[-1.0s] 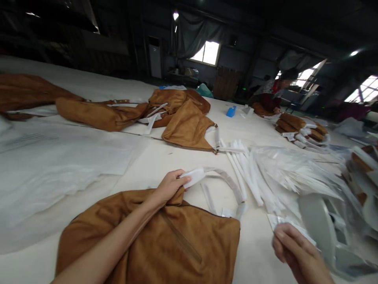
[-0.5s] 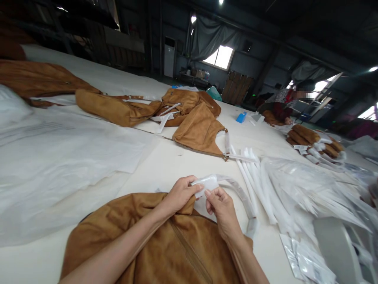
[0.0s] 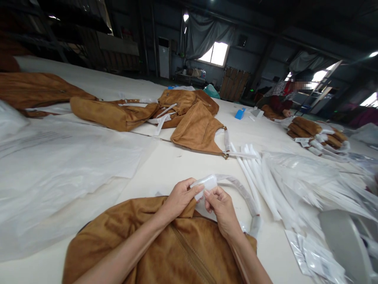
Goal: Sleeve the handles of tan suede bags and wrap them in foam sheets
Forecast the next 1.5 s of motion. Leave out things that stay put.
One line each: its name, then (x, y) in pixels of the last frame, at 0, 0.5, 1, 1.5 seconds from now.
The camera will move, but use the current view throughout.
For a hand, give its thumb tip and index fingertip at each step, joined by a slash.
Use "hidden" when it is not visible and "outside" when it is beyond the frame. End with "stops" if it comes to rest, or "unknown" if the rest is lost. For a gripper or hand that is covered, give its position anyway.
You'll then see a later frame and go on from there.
tan suede shoulder bag: (165, 245) (169, 237) (183, 234) (167, 260)
small white foam handle sleeve: (205, 186) (201, 184) (203, 188) (202, 173)
left hand: (206, 186)/(200, 193) (201, 185)/(204, 185) (205, 188)/(207, 183) (203, 173)/(199, 178)
right hand: (207, 192)/(209, 201) (201, 187)/(199, 190) (200, 184)/(202, 186) (241, 202)/(242, 212)

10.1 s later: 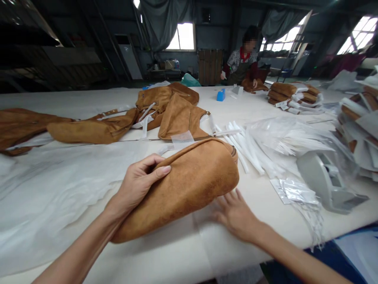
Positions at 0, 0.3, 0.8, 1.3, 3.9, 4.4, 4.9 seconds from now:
tan suede shoulder bag: (180, 185) (193, 192) (196, 199) (197, 190) (190, 175) stops
wide white foam sheet: hidden hidden hidden hidden (208, 225) (212, 216) (201, 203)
wide white foam sheet: hidden hidden hidden hidden (201, 230) (209, 219) (198, 205)
left hand: (171, 167)/(169, 169) (199, 190)/(200, 191) (174, 244)/(177, 194) (189, 224)/(195, 184) (143, 234)/(160, 233) (159, 215)/(149, 222) (168, 205)/(163, 212)

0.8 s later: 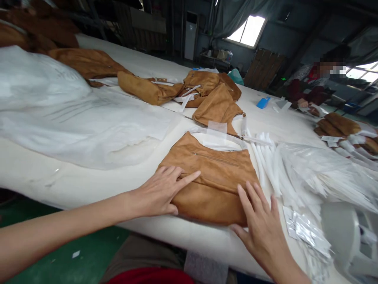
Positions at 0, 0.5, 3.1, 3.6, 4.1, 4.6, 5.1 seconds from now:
tan suede shoulder bag: (210, 181) (211, 176) (212, 159) stops
wide white foam sheet: hidden hidden (221, 205) (217, 203) (214, 187) (207, 176) (202, 180)
wide white foam sheet: hidden hidden (215, 201) (216, 203) (212, 185) (207, 173) (196, 175)
left hand: (178, 206)/(197, 168) (194, 198)/(214, 169) (168, 182)/(179, 189) (178, 176)/(169, 178) (191, 172)/(183, 176) (186, 184)/(176, 185) (185, 162)/(180, 175)
right hand: (238, 217)/(241, 190) (233, 195)/(238, 186) unknown

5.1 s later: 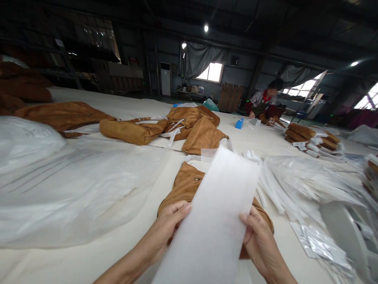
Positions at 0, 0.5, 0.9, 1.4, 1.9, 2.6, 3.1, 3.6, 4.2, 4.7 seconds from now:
tan suede shoulder bag: (188, 188) (188, 188) (188, 188) (188, 188) (188, 188) (188, 188) (218, 203) (218, 199) (221, 208) (225, 205)
wide white foam sheet: (213, 221) (270, 213) (248, 220) (237, 244) (231, 238) (221, 235) (222, 233) (215, 234) (225, 245) (217, 246)
wide white foam sheet: (213, 221) (118, 128) (28, 183) (82, 162) (107, 129) (184, 137) stops
left hand: (193, 205)/(189, 221) (116, 127)/(105, 124) (197, 210)/(201, 179) (119, 245)/(145, 206) (132, 163)/(136, 157) (194, 230)/(196, 209) (192, 220)/(195, 214) (190, 224)/(194, 209) (193, 215)/(188, 225) (173, 220)/(181, 220)
right hand: (243, 212)/(239, 202) (278, 197)/(279, 194) (250, 216)/(247, 221) (229, 216)/(226, 224) (218, 210)/(217, 218) (252, 228)/(242, 204) (248, 220)/(252, 224) (253, 218)/(259, 225) (255, 228)/(252, 234) (262, 244)/(247, 238)

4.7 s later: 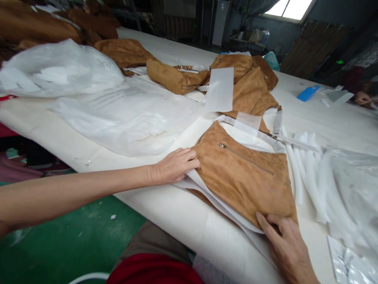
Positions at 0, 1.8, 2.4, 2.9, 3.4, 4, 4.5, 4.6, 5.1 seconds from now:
tan suede shoulder bag: (245, 177) (235, 167) stops
wide white foam sheet: (221, 207) (244, 217) stops
white foam rod: hidden hidden hidden hidden hidden outside (200, 186) (199, 185) (216, 202)
left hand: (188, 167)/(195, 170) (184, 175)/(204, 170) unknown
right hand: (272, 230)/(256, 216) (231, 201)/(221, 189) (248, 213)/(269, 194) (301, 185)/(293, 181) unknown

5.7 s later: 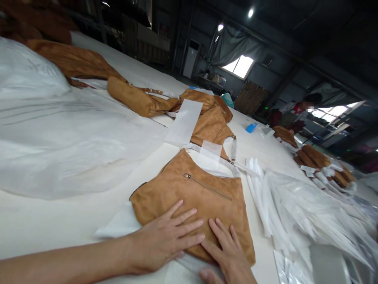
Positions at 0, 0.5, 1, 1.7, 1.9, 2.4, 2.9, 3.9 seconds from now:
long narrow foam strip: (211, 153) (209, 153) (217, 157) (202, 192) (203, 193) (205, 197) outside (200, 211)
left hand: (182, 252)/(207, 238) (185, 240)/(204, 234) unknown
right hand: (204, 265)/(201, 234) (215, 155)/(216, 159) (218, 165)/(217, 166) (216, 215)/(201, 207) (213, 218)/(200, 209) outside outside (204, 205)/(211, 219)

